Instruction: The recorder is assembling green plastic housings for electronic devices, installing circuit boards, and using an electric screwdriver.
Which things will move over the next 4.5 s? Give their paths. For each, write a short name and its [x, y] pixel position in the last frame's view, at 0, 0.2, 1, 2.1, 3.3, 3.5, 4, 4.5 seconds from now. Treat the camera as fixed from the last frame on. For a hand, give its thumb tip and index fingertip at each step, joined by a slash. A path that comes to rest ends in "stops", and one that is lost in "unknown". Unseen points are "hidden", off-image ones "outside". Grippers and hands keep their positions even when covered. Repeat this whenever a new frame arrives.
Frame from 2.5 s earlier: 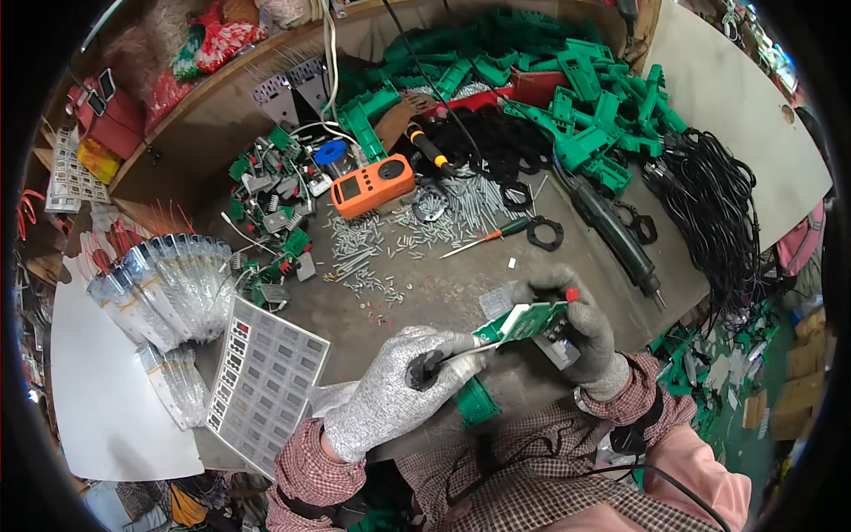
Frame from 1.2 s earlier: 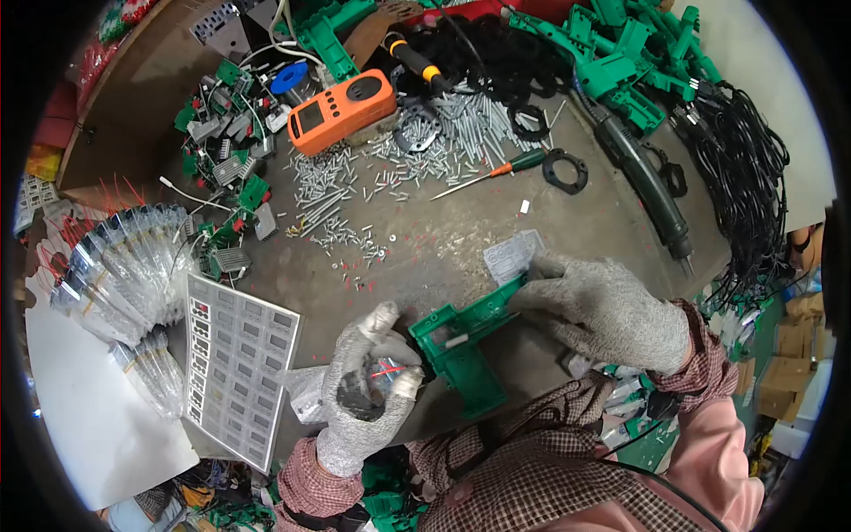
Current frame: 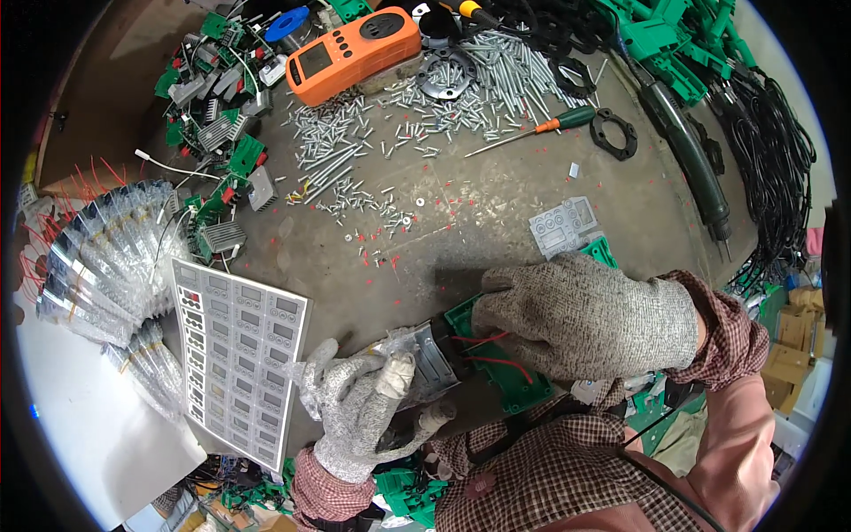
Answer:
green plastic housing half: [492, 339] [491, 338] [519, 316] [494, 324] stops
green circuit board with heatsink: hidden hidden [516, 362] [510, 380] [519, 376] [521, 375] [523, 376] [514, 372]
bubble-wrapped heating element with red wires: [379, 367] [381, 366] [337, 395] [372, 397] stops
left hand: [443, 407]/[409, 356] [443, 405]/[407, 352] [498, 353]/[463, 269] [510, 433]/[489, 393] [512, 430]/[519, 406] [513, 430]/[508, 407] [501, 428]/[510, 418] [512, 419]/[506, 403]
right hand: [512, 361]/[481, 333] [509, 352]/[490, 321] [542, 262]/[515, 242] [514, 341]/[500, 295] [520, 348]/[505, 299] [517, 344]/[501, 287] [521, 348]/[496, 289] [536, 330]/[509, 276]

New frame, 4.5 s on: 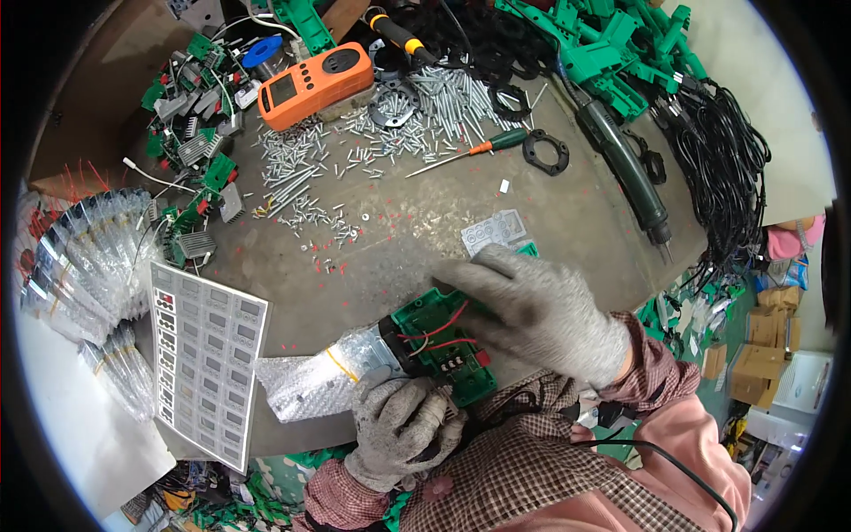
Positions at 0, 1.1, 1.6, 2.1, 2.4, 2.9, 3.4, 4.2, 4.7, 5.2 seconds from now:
green plastic housing half: [440, 323] [477, 303] [494, 282] [465, 304] [483, 297] [483, 299] [471, 309] [450, 331] stops
bundled black power cord: hidden hidden hidden hidden [763, 108] [576, 110] [581, 129] [550, 134] stops
left hand: [459, 415]/[448, 397] [478, 415]/[471, 299] [475, 410]/[470, 288] [433, 370]/[398, 265] [433, 341]/[461, 259] [434, 356]/[465, 296] [434, 359]/[448, 287] [389, 289]/[324, 225] [388, 292]/[322, 226] [381, 296]/[324, 229]
right hand: [474, 330]/[447, 281] [496, 363]/[496, 343] [486, 372]/[470, 344] [722, 134]/[725, 133] [772, 109]/[775, 99] [606, 109]/[607, 68] [518, 305]/[506, 284] [411, 274]/[410, 252] [410, 274]/[409, 261] [413, 289]/[397, 273]

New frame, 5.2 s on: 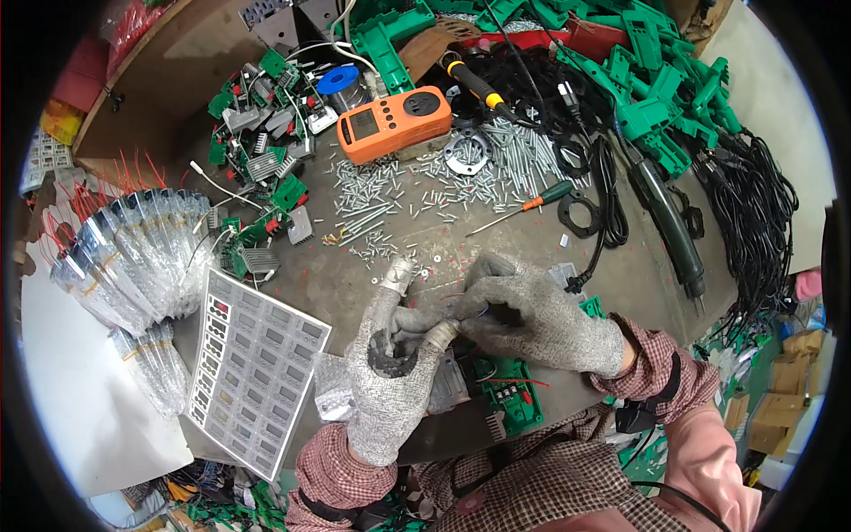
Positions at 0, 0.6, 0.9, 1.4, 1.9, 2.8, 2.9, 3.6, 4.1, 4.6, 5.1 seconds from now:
green plastic housing half: [503, 368] [503, 368] [503, 368] [503, 368] [503, 368] [503, 368] [503, 368] [503, 368] [503, 368] [503, 368] [537, 346]
bundled black power cord: [606, 197] [621, 206] [623, 206] [624, 206] [619, 205] [619, 202] [619, 204] [616, 207] [605, 209] [604, 212] [594, 219]
dark green electric screwdriver: [668, 226] [668, 226] [668, 226] [668, 226] [668, 226] [668, 226] [668, 226] [668, 226] [668, 226] [668, 226] [664, 204]
left hand: [445, 333]/[397, 266] [447, 343]/[427, 346] [444, 345]/[439, 371] [451, 343]/[426, 336] [420, 333]/[423, 347] [450, 351]/[433, 337] [451, 352]/[434, 337] [453, 383]/[451, 371] [483, 399]/[499, 380] [500, 389]/[506, 359] [496, 371]/[523, 339]
right hand: [474, 329]/[462, 313] [468, 350]/[462, 317] [467, 360]/[456, 325] [462, 349]/[447, 313] [463, 348]/[452, 317] [472, 354]/[459, 328] [472, 354]/[458, 328] [495, 348]/[466, 255] [516, 348]/[516, 324] [514, 388]/[517, 361] [673, 227]/[687, 189]

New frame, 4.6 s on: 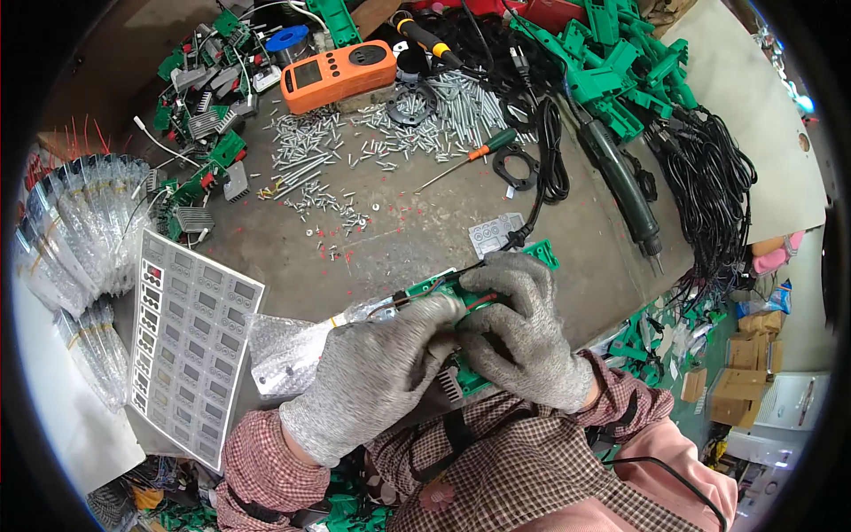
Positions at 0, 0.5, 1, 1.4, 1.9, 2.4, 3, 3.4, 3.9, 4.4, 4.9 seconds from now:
green plastic housing half: [459, 293] [485, 297] [490, 295] [485, 295] [494, 284] [494, 282] [497, 278] [498, 281] [503, 276] [490, 274] [494, 280]
dark green electric screwdriver: [621, 185] [613, 166] [627, 312] [569, 355] [510, 454] [580, 373] [577, 394] [578, 391] [582, 391] [611, 389] [617, 400]
left hand: [448, 348]/[452, 312] [442, 328]/[470, 289] [447, 331]/[467, 276] [458, 340]/[471, 287] [465, 336]/[481, 289] [455, 329]/[483, 287] [458, 344]/[477, 288] [454, 339]/[478, 292] [464, 344]/[485, 284] [460, 331]/[495, 285] [459, 335]/[490, 293]
right hand: [463, 349]/[464, 316] [624, 187]/[638, 152] [740, 268]/[652, 196] [665, 368]/[521, 347] [539, 428]/[379, 383] [650, 395]/[540, 369] [583, 381]/[467, 338] [564, 394]/[454, 356] [582, 362]/[486, 327] [619, 391]/[555, 365] [636, 422]/[581, 402]

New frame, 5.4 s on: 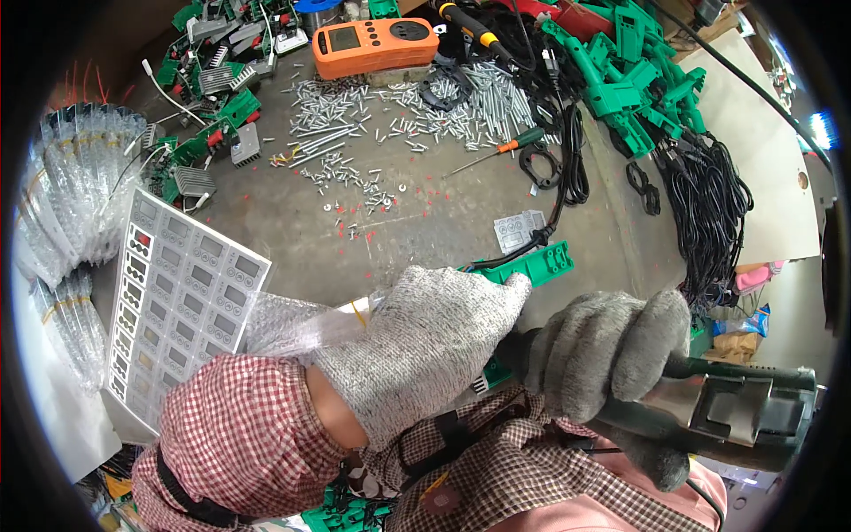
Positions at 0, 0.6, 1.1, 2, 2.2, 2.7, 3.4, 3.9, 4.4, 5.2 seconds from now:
green plastic housing half: [519, 273] [519, 281] [518, 286] [506, 290] [505, 289] [511, 287] [515, 282] [501, 287] stops
dark green electric screwdriver: [665, 396] [657, 251] [690, 280] [716, 289] [705, 318] [686, 333] [676, 391] [683, 243] [541, 270] [564, 254]
left hand: [482, 341]/[509, 286] [492, 321]/[494, 310] [492, 322]/[510, 305] [475, 342]/[477, 326] [475, 342]/[477, 329] [478, 338]/[485, 327] [477, 340]/[486, 319] [456, 335]/[492, 270] [429, 287]/[400, 276] [467, 272]/[449, 273]
right hand: [687, 419]/[628, 402] [684, 271]/[615, 229] [695, 278]/[681, 230] [731, 291]/[709, 224] [749, 364]/[729, 242] [727, 389]/[702, 240] [707, 432]/[690, 335] [670, 239]/[669, 228] [549, 326]/[497, 292] [568, 307]/[508, 274]

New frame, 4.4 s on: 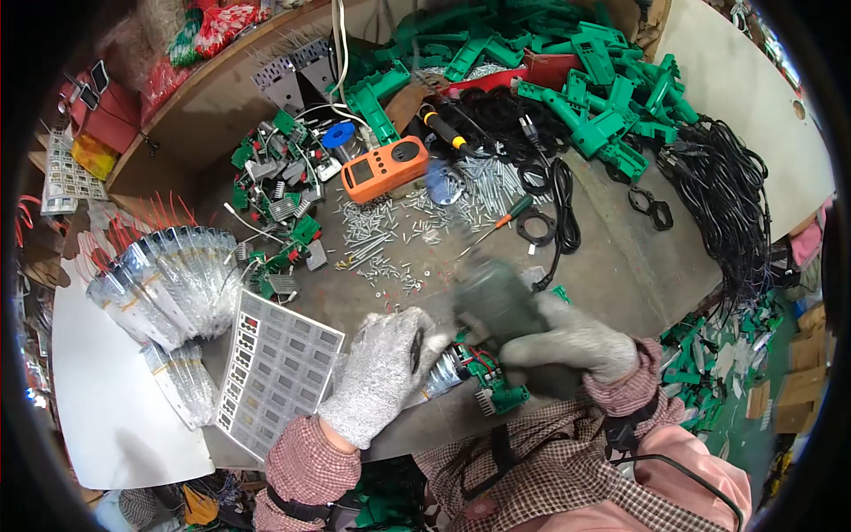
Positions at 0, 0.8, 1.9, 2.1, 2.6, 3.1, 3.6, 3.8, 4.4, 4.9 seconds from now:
dark green electric screwdriver: [508, 317] [520, 302] [656, 252] [658, 254] [667, 255] [668, 259] [671, 258] [674, 258] stops
left hand: [442, 339]/[424, 335] [465, 326]/[460, 328] [468, 390]/[488, 372] [472, 384]/[499, 358] [470, 383]/[504, 343] [474, 379]/[503, 343] [475, 377]/[498, 339] [477, 368]/[503, 338] [475, 370]/[505, 342] [477, 377]/[504, 348]
right hand: [508, 355]/[486, 336] [521, 340]/[483, 323] [626, 263]/[637, 209] [631, 263]/[639, 209] [638, 270]/[642, 233] [648, 270]/[649, 214] [656, 272]/[632, 233] [661, 270]/[637, 236] [668, 261]/[643, 234] [678, 260]/[646, 229]

